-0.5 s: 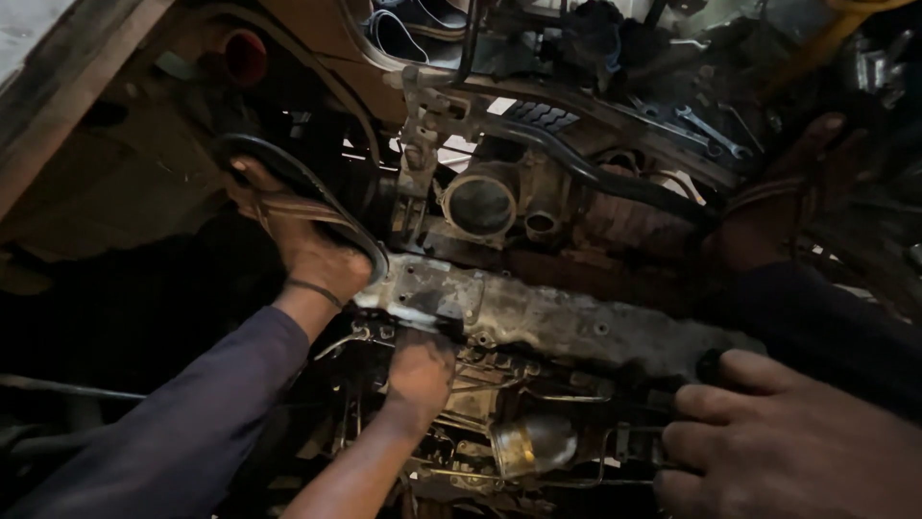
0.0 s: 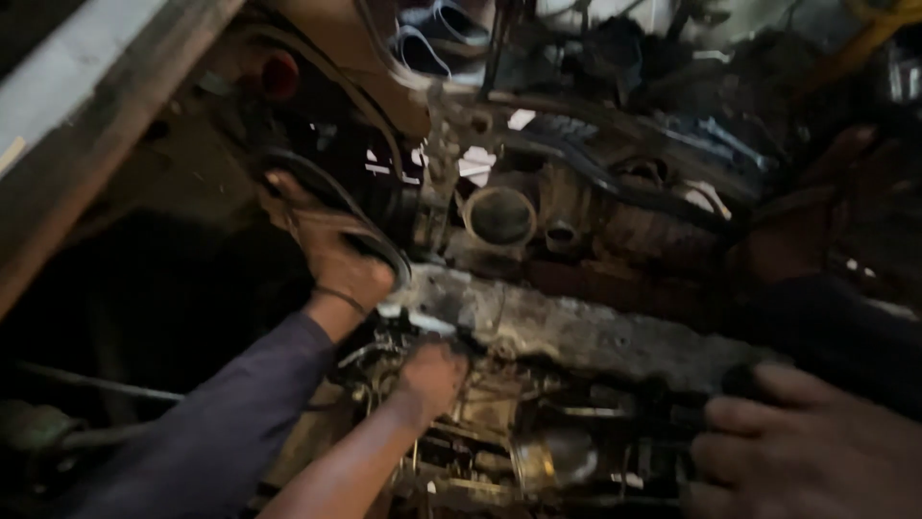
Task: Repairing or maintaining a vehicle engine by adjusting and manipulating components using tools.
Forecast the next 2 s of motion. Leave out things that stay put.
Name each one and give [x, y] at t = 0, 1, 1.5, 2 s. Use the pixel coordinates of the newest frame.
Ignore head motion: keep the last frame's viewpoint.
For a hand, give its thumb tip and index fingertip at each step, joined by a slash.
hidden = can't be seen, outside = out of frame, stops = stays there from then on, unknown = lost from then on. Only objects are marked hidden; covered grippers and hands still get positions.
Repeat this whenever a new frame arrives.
left hand: [432, 348]/[440, 352] [424, 356]/[427, 349] [449, 371]/[449, 349] [457, 363]/[449, 376]
right hand: outside/[714, 508] outside/[741, 495] outside/[744, 504] [779, 517]/[754, 490]

